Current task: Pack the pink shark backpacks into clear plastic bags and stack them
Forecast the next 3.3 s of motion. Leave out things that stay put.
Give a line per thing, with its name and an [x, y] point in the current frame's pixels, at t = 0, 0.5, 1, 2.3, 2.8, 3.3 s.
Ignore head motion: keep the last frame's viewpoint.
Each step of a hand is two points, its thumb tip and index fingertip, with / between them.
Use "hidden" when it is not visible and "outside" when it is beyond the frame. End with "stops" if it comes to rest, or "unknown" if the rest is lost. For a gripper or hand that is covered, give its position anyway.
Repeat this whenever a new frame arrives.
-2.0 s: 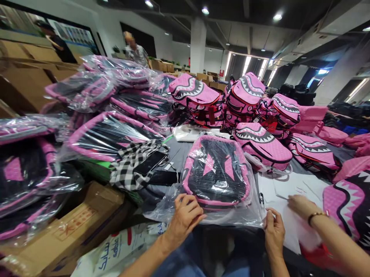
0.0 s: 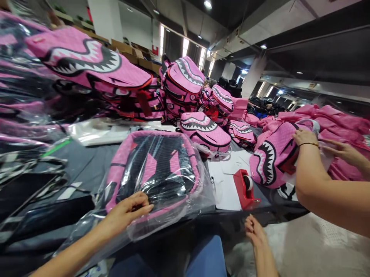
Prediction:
pink backpack in clear plastic bag: [155, 177] [157, 175] [156, 174] [164, 172] stops
left hand: [156, 205]/[141, 216] [157, 205]/[147, 212] [155, 201]/[147, 209] [129, 210]/[116, 220] [130, 209]/[110, 221] [130, 209]/[112, 219]
right hand: [252, 209]/[254, 219] [183, 202]/[187, 207] [187, 179]/[185, 177] unknown

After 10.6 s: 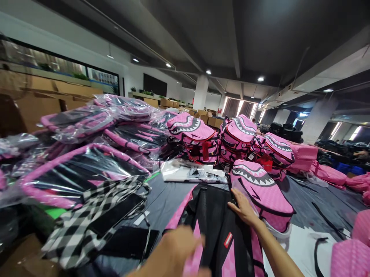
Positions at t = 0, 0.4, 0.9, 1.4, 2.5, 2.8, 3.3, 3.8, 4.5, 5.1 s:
pink shark backpack: [213, 235] [211, 230] outside [203, 257] [201, 258] [200, 246] [199, 250] [196, 251] [197, 233] [197, 234]
left hand: [202, 265]/[207, 233] [211, 205]/[213, 190] [201, 224]/[203, 219] [226, 222]/[217, 199] [213, 203]/[212, 195] outside [205, 237]/[212, 220] [200, 267]/[204, 234] [201, 220]/[202, 211] [202, 218]/[202, 209]
right hand: [228, 203]/[229, 191] [230, 211]/[232, 199] [225, 231]/[224, 219] [221, 215]/[222, 208] [199, 242]/[195, 230] [203, 227]/[201, 217] outside [190, 271]/[189, 275] [205, 203]/[200, 202] [204, 195]/[201, 198]

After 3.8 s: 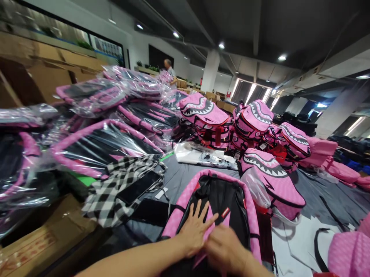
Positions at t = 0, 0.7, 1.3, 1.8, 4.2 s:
pink shark backpack: [213, 227] [211, 211] [211, 212] [209, 202] [213, 194]
stack of printed clear plastic bags: [205, 157] [205, 157] [205, 157] [201, 154] [179, 132]
left hand: [215, 239]/[217, 213] [212, 200]/[214, 192] [214, 199]/[214, 191] [219, 205]/[217, 184] [162, 111]/[158, 109]
right hand: [207, 242]/[206, 245] [217, 186]/[212, 185] [216, 179]/[213, 181] [218, 165]/[217, 168] [185, 160]/[182, 156]

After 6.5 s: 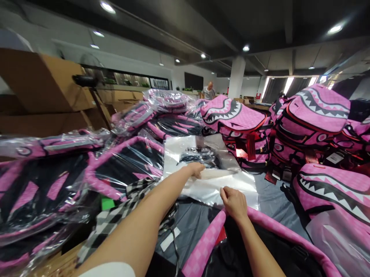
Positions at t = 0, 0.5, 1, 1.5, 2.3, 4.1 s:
pink shark backpack: [260, 254] [271, 273] outside stops
stack of printed clear plastic bags: [205, 169] [180, 200] [168, 193] stops
clear plastic bag: hidden hidden hidden hidden [169, 229] [302, 235]
left hand: [205, 171]/[203, 169] [194, 243]/[193, 244] [193, 212]/[196, 202] [192, 221]/[186, 198] outside [237, 189]/[232, 198]
right hand: [221, 189]/[221, 197] [252, 225]/[255, 230] [212, 224]/[210, 212] [210, 186]/[209, 191] [206, 227]/[208, 247] outside

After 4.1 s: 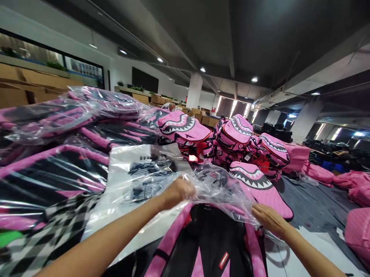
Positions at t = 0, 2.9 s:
pink shark backpack: [211, 246] [204, 240]
clear plastic bag: [217, 192] [195, 263]
left hand: [185, 176]/[183, 182] outside
right hand: [253, 214]/[253, 219] outside

